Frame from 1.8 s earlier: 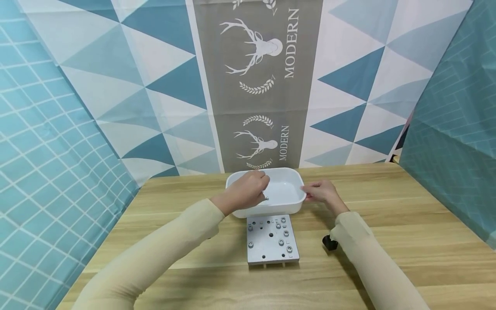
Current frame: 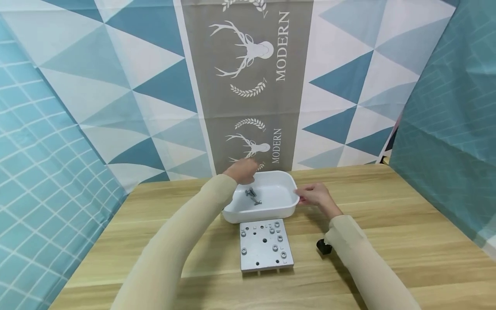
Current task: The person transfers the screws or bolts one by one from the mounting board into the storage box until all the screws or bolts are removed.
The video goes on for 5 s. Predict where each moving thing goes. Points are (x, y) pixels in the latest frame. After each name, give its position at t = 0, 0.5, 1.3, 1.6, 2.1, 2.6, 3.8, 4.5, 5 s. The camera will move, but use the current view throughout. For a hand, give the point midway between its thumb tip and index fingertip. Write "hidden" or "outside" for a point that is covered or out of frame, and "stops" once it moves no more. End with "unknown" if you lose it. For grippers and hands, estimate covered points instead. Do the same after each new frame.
left hand: (248, 177) (252, 183) (254, 184) (261, 192) (274, 214) (282, 241) (282, 261) stops

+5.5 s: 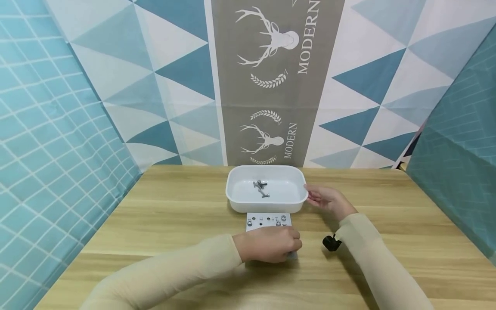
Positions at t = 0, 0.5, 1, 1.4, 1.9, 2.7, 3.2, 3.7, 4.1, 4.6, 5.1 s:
steel socket-head bolt: hidden hidden (288, 245) (286, 240) (283, 232) (278, 219) (269, 207) (261, 196) (261, 188) (259, 182) (256, 181)
left hand: (285, 255) (285, 256) (286, 250) (284, 247) (279, 235) (272, 220) (263, 206) (259, 195) (259, 186) (256, 178) (251, 175)

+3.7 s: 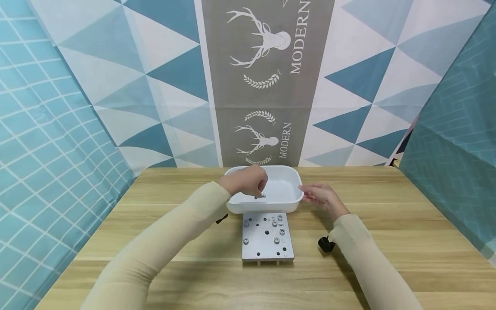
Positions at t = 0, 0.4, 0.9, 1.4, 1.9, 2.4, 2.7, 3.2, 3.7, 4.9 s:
steel socket-head bolt: (257, 196) (256, 188) (254, 183) (252, 181) (257, 182) (268, 185) (275, 187) stops
left hand: (254, 195) (254, 186) (251, 178) (246, 176) (255, 178) (258, 178) (258, 179) (258, 181) (264, 192) (281, 233)

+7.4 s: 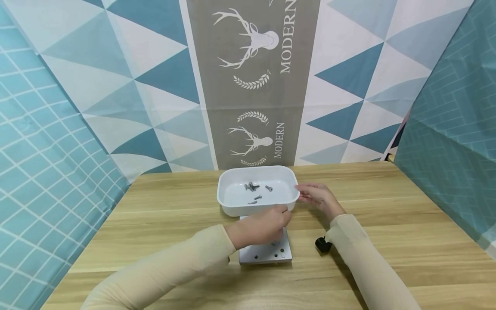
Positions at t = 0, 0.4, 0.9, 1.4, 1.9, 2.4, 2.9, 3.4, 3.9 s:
steel socket-head bolt: hidden hidden (275, 212) (268, 201) (261, 192) (255, 183) (255, 179) stops
left hand: (279, 229) (275, 222) (270, 210) (262, 197) (254, 183) (254, 179) (255, 175) stops

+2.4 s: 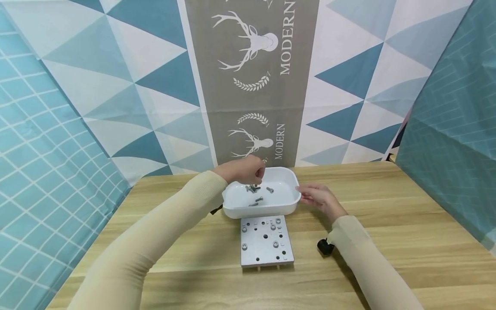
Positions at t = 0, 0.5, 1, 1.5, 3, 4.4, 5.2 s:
left hand: (254, 181) (255, 177) (254, 175) (256, 177) (251, 183) (275, 215) (276, 225)

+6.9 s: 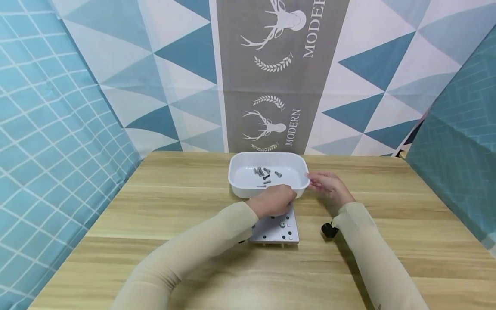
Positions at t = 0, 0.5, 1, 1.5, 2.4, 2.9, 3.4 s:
left hand: (287, 206) (287, 206) (287, 206) (288, 204) (285, 196) (277, 179) (268, 164)

